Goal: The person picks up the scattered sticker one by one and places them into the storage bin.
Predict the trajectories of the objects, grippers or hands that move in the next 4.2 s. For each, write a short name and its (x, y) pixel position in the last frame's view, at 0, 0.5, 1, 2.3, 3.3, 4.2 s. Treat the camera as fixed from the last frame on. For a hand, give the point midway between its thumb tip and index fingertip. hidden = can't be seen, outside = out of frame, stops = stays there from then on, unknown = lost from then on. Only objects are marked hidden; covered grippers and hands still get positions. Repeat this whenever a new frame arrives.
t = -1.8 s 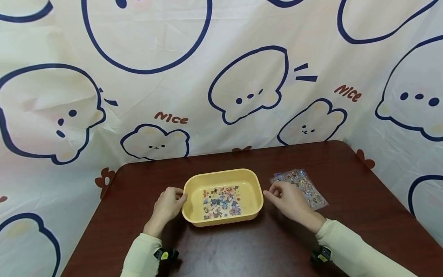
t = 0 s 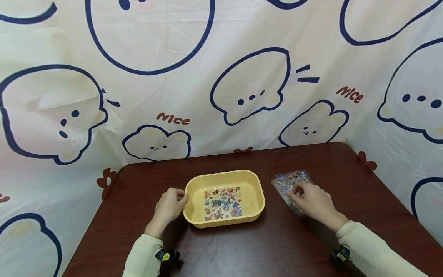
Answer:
right hand: (285, 194) (289, 194) (295, 193) (308, 192) stops

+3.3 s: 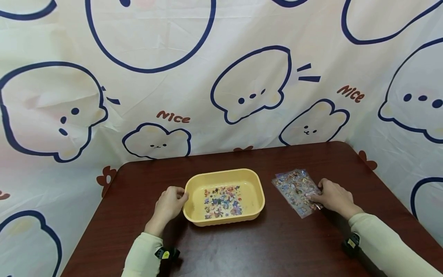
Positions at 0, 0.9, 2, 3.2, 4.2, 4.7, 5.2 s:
right hand: (311, 193) (310, 190) (312, 192) (318, 193) (318, 189) (317, 187) (316, 184)

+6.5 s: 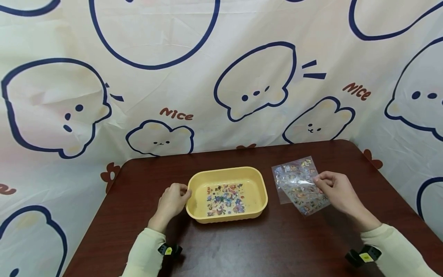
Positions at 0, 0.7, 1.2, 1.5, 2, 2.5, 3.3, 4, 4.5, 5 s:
clear cartoon sticker sheet: (296, 179) (284, 182) (274, 185) (270, 186) (266, 187) (261, 188) (249, 191) (241, 197) stops
right hand: (310, 180) (296, 183) (285, 186) (280, 188) (275, 189) (268, 191) (255, 191) (250, 193) (249, 193) (251, 188)

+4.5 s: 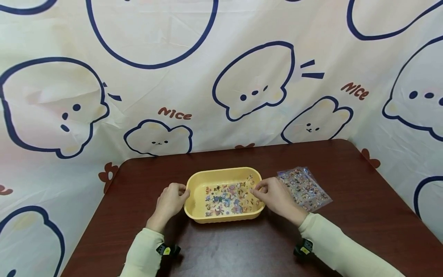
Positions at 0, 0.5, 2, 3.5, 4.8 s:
clear cartoon sticker sheet: (240, 196) (240, 197) (225, 200) stops
right hand: (248, 192) (249, 187) (261, 184) (283, 182) (298, 186)

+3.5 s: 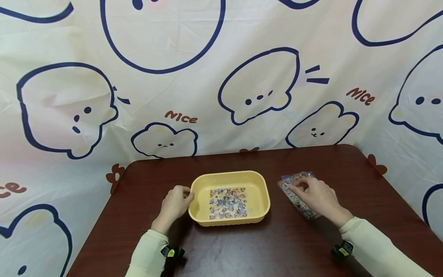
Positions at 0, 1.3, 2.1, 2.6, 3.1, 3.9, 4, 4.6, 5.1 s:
clear cartoon sticker sheet: (302, 192) (302, 192) (306, 196) (307, 196) stops
right hand: (287, 186) (303, 190) (310, 199) (311, 194) (310, 193) (314, 191) (316, 190) (320, 192) (320, 194)

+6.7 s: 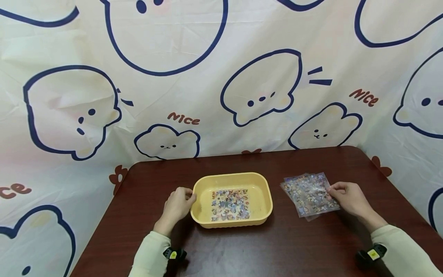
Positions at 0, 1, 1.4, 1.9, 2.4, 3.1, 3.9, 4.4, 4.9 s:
clear cartoon sticker sheet: (314, 195) (309, 190) (307, 188) (301, 187) (299, 186) (292, 187) (283, 186) (277, 187) (269, 189)
right hand: (324, 190) (321, 185) (318, 183) (313, 181) (310, 180) (302, 182) (293, 181) (286, 182) (278, 183)

